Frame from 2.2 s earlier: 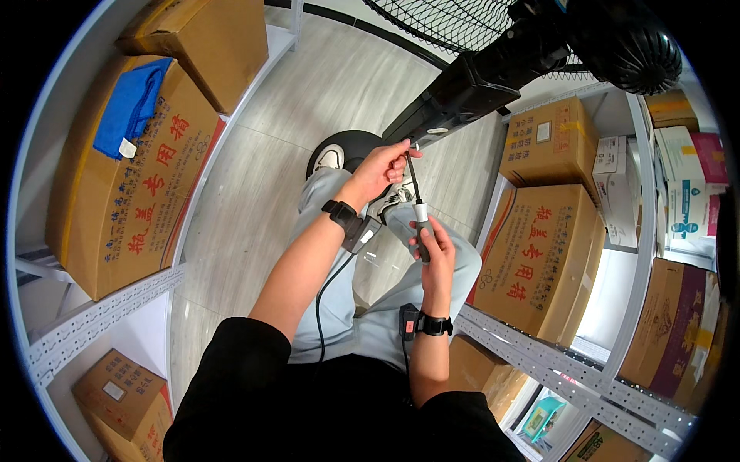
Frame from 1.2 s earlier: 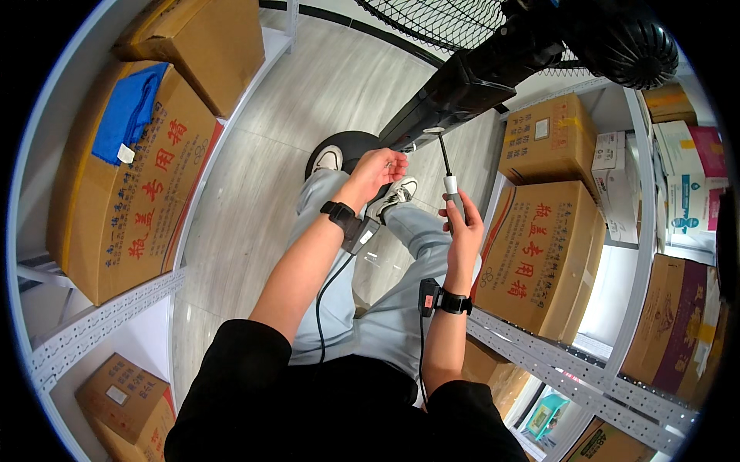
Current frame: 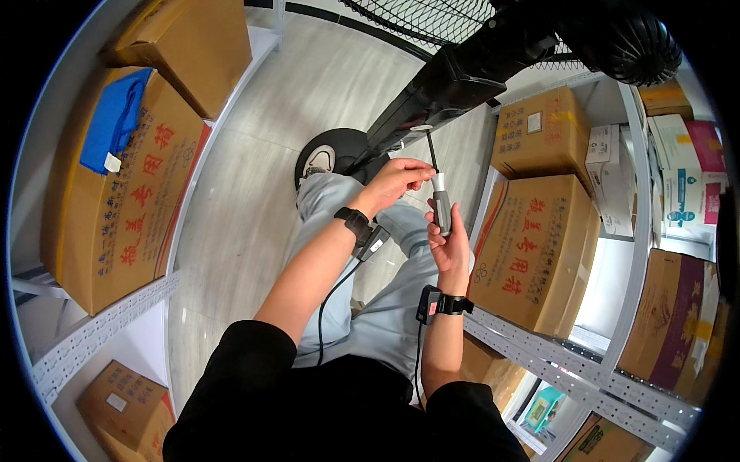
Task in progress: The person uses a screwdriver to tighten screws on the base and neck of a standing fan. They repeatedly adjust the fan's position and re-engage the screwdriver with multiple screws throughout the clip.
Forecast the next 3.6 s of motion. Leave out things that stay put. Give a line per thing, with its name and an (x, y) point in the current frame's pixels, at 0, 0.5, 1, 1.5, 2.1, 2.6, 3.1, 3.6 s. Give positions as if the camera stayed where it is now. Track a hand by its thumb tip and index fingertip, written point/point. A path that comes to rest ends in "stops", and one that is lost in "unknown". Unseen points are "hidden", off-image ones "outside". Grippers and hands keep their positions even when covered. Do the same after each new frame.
right hand: (460, 204)/(432, 201) (456, 209)/(438, 204) (454, 213)/(438, 209) (452, 215)/(439, 210) (457, 213)/(446, 206) (455, 212)/(440, 208) (436, 215)/(450, 204) (442, 213)/(450, 201)

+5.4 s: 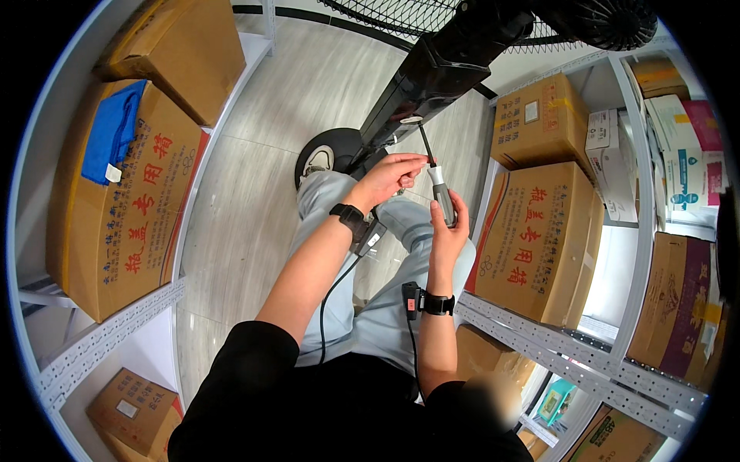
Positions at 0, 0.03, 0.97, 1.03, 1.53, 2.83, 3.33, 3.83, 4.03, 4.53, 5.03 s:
grey and white screwdriver: (438, 181) (438, 181) (437, 183) (440, 184) (437, 205) (449, 180) (443, 170) stops
left hand: (420, 161)/(434, 161) (421, 162)/(434, 162) (420, 160)/(431, 164) (416, 158)/(428, 161) (406, 145)/(417, 148) (377, 146)/(386, 146) (383, 145)/(392, 147) (391, 147)/(400, 149) stops
right hand: (442, 201)/(450, 191) (442, 201)/(450, 192) (431, 200)/(446, 190) (432, 202)/(448, 191) (431, 224)/(445, 214) (450, 202)/(463, 192) (444, 193)/(460, 180) (465, 189)/(437, 179) (442, 193)/(457, 176) (440, 193)/(450, 175) (453, 195)/(450, 175)

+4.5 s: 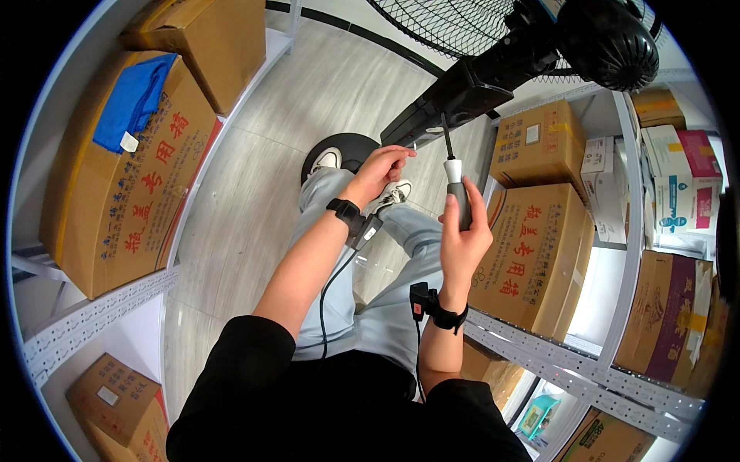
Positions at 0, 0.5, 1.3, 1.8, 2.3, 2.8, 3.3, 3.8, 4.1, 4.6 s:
left hand: (406, 154)/(413, 155) (405, 154)/(413, 156) (405, 154)/(413, 155) (443, 132)/(443, 151) (445, 130)/(451, 145) (438, 129)/(444, 143) stops
right hand: (453, 197)/(462, 182) (465, 200)/(462, 182) (457, 207)/(475, 200) (447, 210)/(462, 202) (459, 207)/(468, 192) (454, 204)/(473, 192) (447, 206)/(469, 194) (444, 208)/(468, 192) (443, 206)/(470, 192) (449, 202)/(463, 187)

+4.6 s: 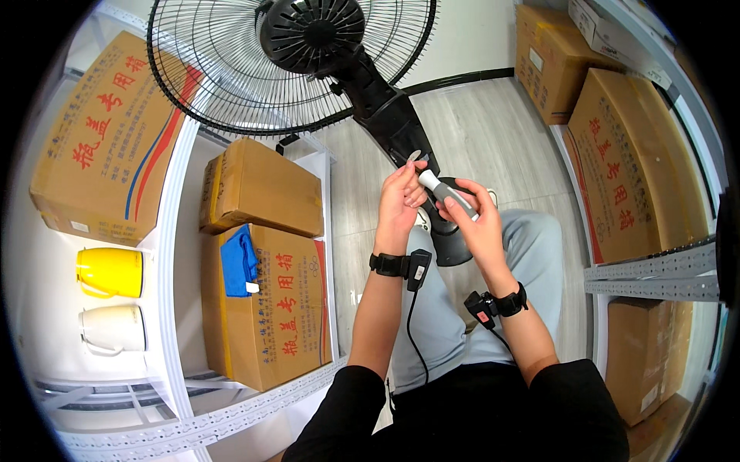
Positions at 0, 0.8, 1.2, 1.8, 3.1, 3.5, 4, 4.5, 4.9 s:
grey and white screwdriver: (435, 185) (460, 199) (469, 166) (458, 160) stops
left hand: (407, 161)/(424, 165) (392, 155)/(412, 161) (407, 162)/(419, 162) (421, 135)/(436, 141) (430, 134)/(436, 135) (430, 134)/(436, 133) stops
right hand: (445, 204)/(456, 181) (474, 218)/(480, 201) (482, 185)/(487, 171) (471, 172)/(471, 162) (471, 179)/(483, 164) stops

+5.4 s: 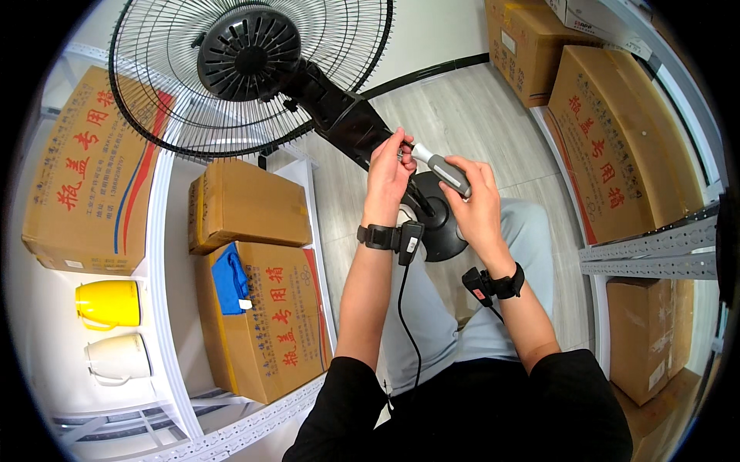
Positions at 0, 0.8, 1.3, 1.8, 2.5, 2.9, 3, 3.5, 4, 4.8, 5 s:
grey and white screwdriver: (429, 158) (429, 156) (430, 158) (426, 161) (428, 161) (446, 174) (450, 182) (436, 170) (431, 165) stops
left hand: (397, 129)/(408, 138) (400, 130)/(410, 137) (397, 132)/(406, 144) (399, 133)/(406, 144) (395, 139)/(410, 138) (385, 142)/(405, 136) (379, 136)/(406, 138) (397, 141)/(405, 140) (395, 138)/(401, 139) (407, 130)/(415, 139) (410, 131)/(416, 143)
right hand: (447, 181)/(455, 159) (446, 180)/(453, 164) (443, 175)/(457, 158) (441, 179)/(455, 162) (441, 172)/(449, 160) (458, 194)/(465, 178) (463, 201)/(469, 186) (450, 186)/(456, 173) (447, 178)/(449, 168) (463, 165)/(449, 172) (450, 172)/(452, 163)

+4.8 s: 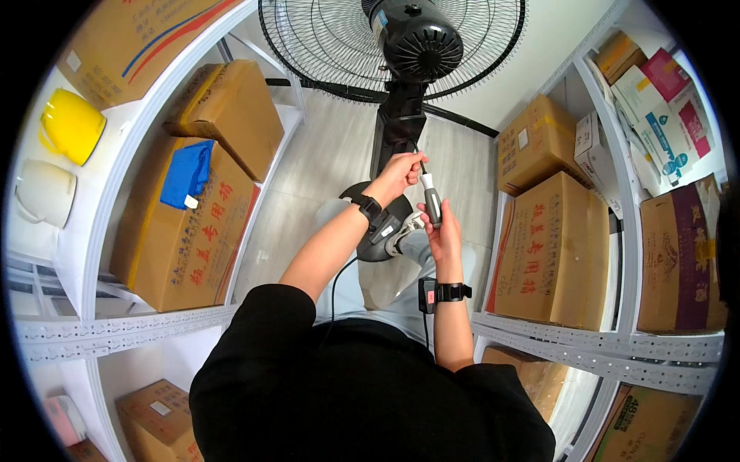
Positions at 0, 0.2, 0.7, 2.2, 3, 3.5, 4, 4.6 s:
grey and white screwdriver: (429, 187) (428, 184) (427, 184) (429, 168) (423, 156) stops
left hand: (423, 152)/(424, 162) (424, 154)/(422, 164) (422, 154)/(421, 161) (385, 146)/(387, 154) (405, 117)/(412, 129) (413, 119)/(410, 137) (414, 124)/(415, 141) (415, 125)/(411, 141)
right hand: (446, 199)/(431, 198) (436, 199)/(438, 194) (435, 201)/(437, 194) (435, 186)/(442, 175) (438, 168)/(425, 169) (420, 177)/(437, 158) (423, 183)/(439, 163) (425, 181)/(441, 163)

